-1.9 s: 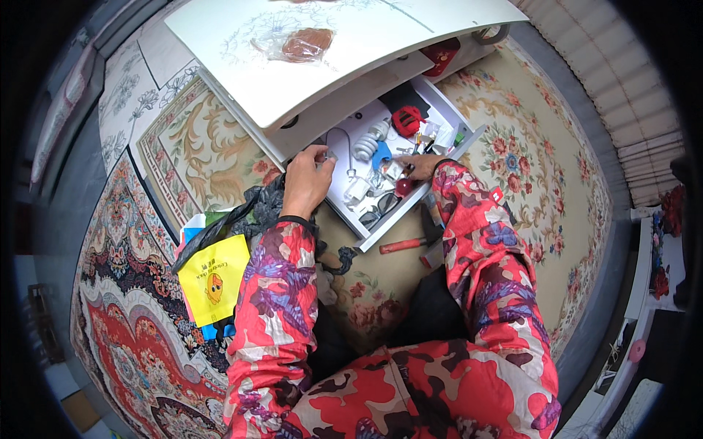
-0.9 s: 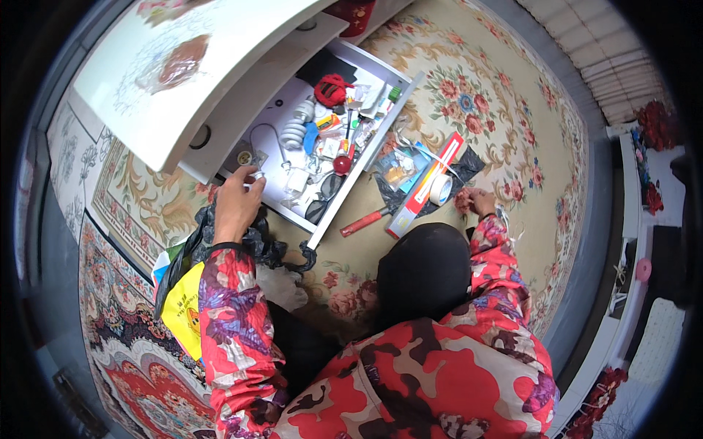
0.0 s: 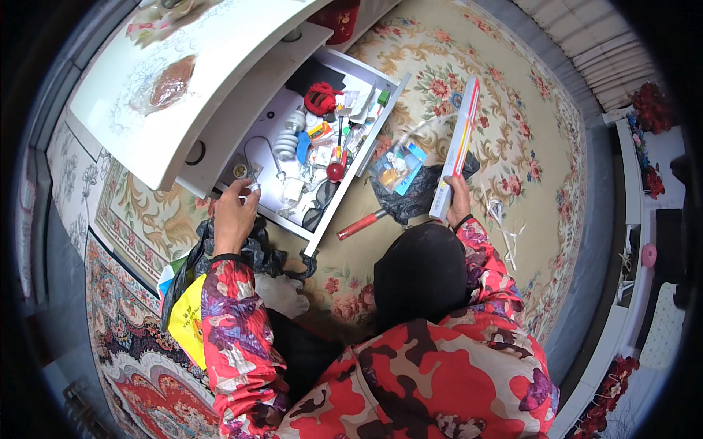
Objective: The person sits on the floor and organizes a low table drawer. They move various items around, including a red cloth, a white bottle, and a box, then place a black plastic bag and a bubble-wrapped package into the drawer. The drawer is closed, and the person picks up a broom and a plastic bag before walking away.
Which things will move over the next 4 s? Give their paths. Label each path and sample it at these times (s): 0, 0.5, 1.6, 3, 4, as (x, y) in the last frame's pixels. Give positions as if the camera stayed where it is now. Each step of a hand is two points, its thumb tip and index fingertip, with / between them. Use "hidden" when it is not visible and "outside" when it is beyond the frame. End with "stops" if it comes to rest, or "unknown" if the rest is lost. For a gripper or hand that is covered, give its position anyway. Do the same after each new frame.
long red and white box: (457, 145) (414, 108) (317, 132) (268, 131) hidden
left hand: (256, 192)/(249, 181) (278, 182)/(272, 168) (233, 166)/(247, 164) (241, 191)/(228, 193) (299, 228)/(285, 215)
right hand: (448, 177)/(444, 172) (416, 107)/(402, 107) (479, 112)/(461, 103) (276, 109)/(279, 118) (280, 112)/(281, 103)

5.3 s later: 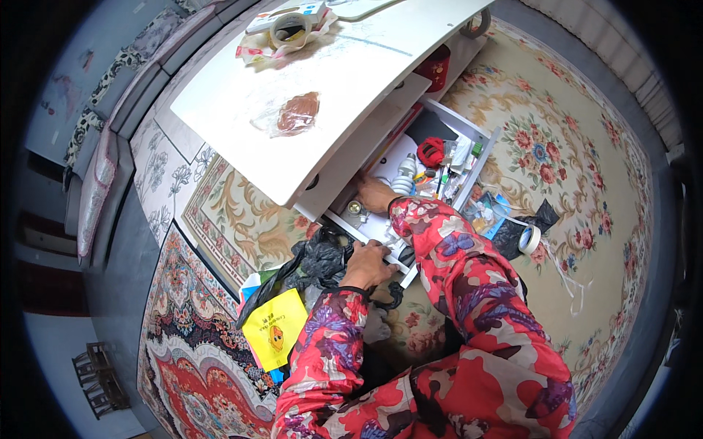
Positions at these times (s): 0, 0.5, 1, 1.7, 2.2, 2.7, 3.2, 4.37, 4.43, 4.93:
long red and white box: (393, 136) (381, 145) stops
blue plastic packet of small parts: (487, 213) (487, 213) (487, 213) (487, 213) (492, 209) (496, 200) (527, 168) (386, 156) stops
small black plastic bag: (521, 230) (521, 230) (521, 230) (539, 222) (553, 223) (553, 223) (553, 223) (553, 223) (553, 223) (552, 230)
left hand: (395, 268)/(387, 253) (392, 264)/(381, 247) (375, 236)/(368, 223) (370, 232)/(364, 221) (360, 239)/(353, 229) (360, 238)/(354, 229) (376, 233)/(369, 223) (365, 235)/(359, 225) (364, 236)/(357, 227) (362, 241)/(354, 231)
right hand: (359, 198)/(352, 177) (426, 169)/(416, 160) (539, 223)/(537, 215) (515, 234)/(515, 231) (487, 224)/(510, 225) (491, 207)/(495, 209) (534, 182)/(534, 183) (552, 219)/(550, 224) (550, 228)/(549, 234) (517, 225)/(521, 222)

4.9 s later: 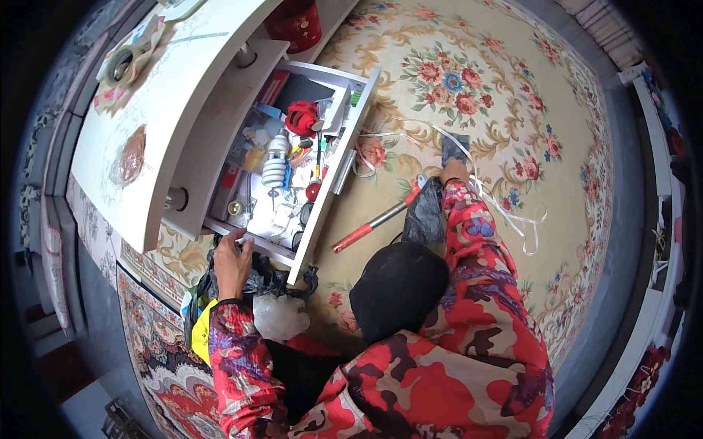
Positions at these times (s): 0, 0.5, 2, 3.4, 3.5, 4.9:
small black plastic bag: (435, 195) (300, 210) (277, 242) hidden hidden (236, 285)
white tape roll: (464, 188) (464, 188) (288, 144) (242, 225) (242, 227) (236, 240)
left hand: (249, 241)/(242, 232) (312, 242)/(300, 209) (280, 222)/(274, 216) (293, 259)/(296, 250) (295, 259)/(297, 247) (304, 275)/(307, 256)
right hand: (441, 168)/(446, 162) (343, 211)/(318, 207) (341, 169)/(330, 155) (286, 219)/(286, 214) (288, 215)/(287, 211) (289, 203)/(276, 192)

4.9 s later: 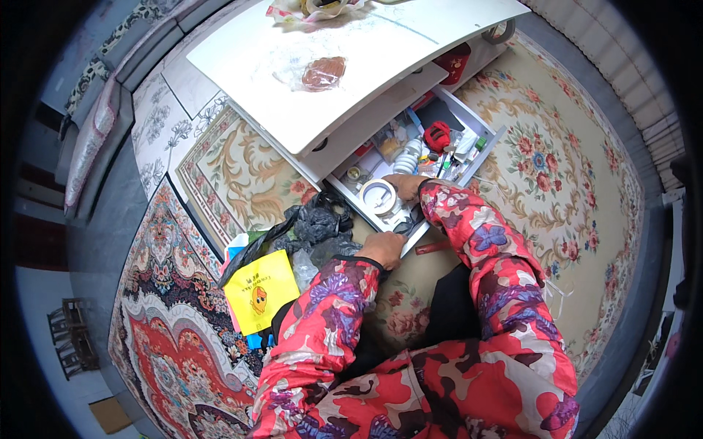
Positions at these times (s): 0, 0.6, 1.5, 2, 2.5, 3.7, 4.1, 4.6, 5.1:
white table drawer: (415, 162) (415, 162) (415, 162) (400, 155) (388, 130) stops
small black plastic bag: (405, 225) (403, 226) (407, 223) (381, 216) (352, 209) hidden (421, 246) (371, 214) (383, 212)
white tape roll: (378, 198) (381, 201) (374, 167) (374, 167) hidden hidden hidden hidden hidden
long white ribbon: (558, 294) (558, 294) (558, 294) (558, 294) (524, 254) (522, 216) (492, 139) (366, 172) (384, 178)
left hand: (391, 262)/(398, 248) (396, 264)/(397, 248) (398, 261)/(395, 246) (369, 224)/(368, 206) (332, 186)/(328, 189) (396, 217)/(413, 189) (420, 178)/(425, 200) (363, 162)/(366, 167) (382, 168)/(378, 177)
right hand: (392, 199)/(381, 185) (401, 210)/(391, 188) (398, 160)/(404, 161) (522, 169)/(518, 172) (513, 260)/(513, 259) (507, 227)/(511, 225) (442, 125)/(435, 131) (380, 169)/(366, 180) (388, 184)/(393, 177)

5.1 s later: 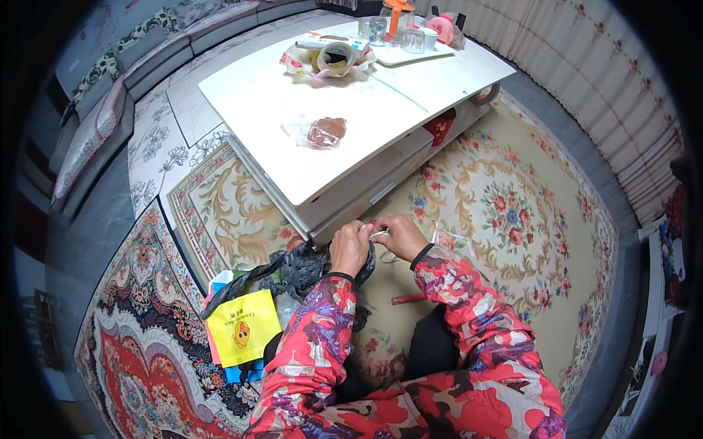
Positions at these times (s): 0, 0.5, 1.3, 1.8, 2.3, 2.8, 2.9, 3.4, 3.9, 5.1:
small black plastic bag: (365, 263) (370, 264) (377, 273) (367, 273) (377, 270) (368, 267) (376, 270) (372, 272) (373, 262) (377, 267)
long white ribbon: (376, 234) (371, 211) (402, 226) (396, 222) (404, 235) (378, 214) (406, 240) (388, 225) (377, 214) (398, 230)
left hand: (367, 223)/(362, 231) (361, 212)/(372, 213) (383, 246)/(396, 231) (384, 239)/(381, 242) (380, 224)/(386, 237) (366, 215)/(372, 217) (373, 219)/(381, 231) (370, 210)/(380, 230) (354, 207)/(374, 215) (390, 238)/(391, 231)
right hand: (372, 239)/(376, 232) (375, 220)/(366, 227) (394, 210)/(395, 212) (405, 210)/(408, 215) (391, 217)/(394, 220) (387, 231)/(388, 231) (393, 218)/(392, 217) (386, 228)/(385, 227) (384, 230)/(387, 230) (384, 226)/(379, 225)

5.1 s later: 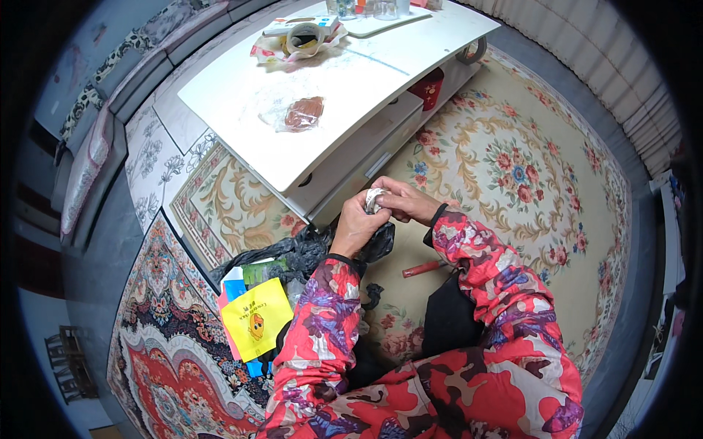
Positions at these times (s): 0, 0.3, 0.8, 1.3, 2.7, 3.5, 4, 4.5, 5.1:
small black plastic bag: (378, 241) (376, 233) (370, 240) (377, 216) (377, 234) (369, 226) (370, 228) (375, 230) (374, 235)
long white ribbon: (373, 200) (369, 192) (376, 190) (373, 182) (386, 206) (362, 189) (359, 189) (366, 185) (369, 186)
left hand: (387, 210)/(387, 202) (381, 204)/(381, 197) (369, 196)/(375, 199) (387, 194)/(366, 176) (383, 209)/(378, 200) (357, 191)/(351, 189) (359, 190)/(356, 189) (365, 190)/(362, 187) (370, 192)/(366, 188)
right hand: (377, 198)/(373, 198) (372, 188)/(370, 194) (377, 191)/(371, 185) (379, 186)/(376, 179) (385, 191)/(389, 190) (378, 197)/(383, 192) (375, 196)/(369, 190) (375, 191)/(380, 184) (379, 190)/(382, 188)

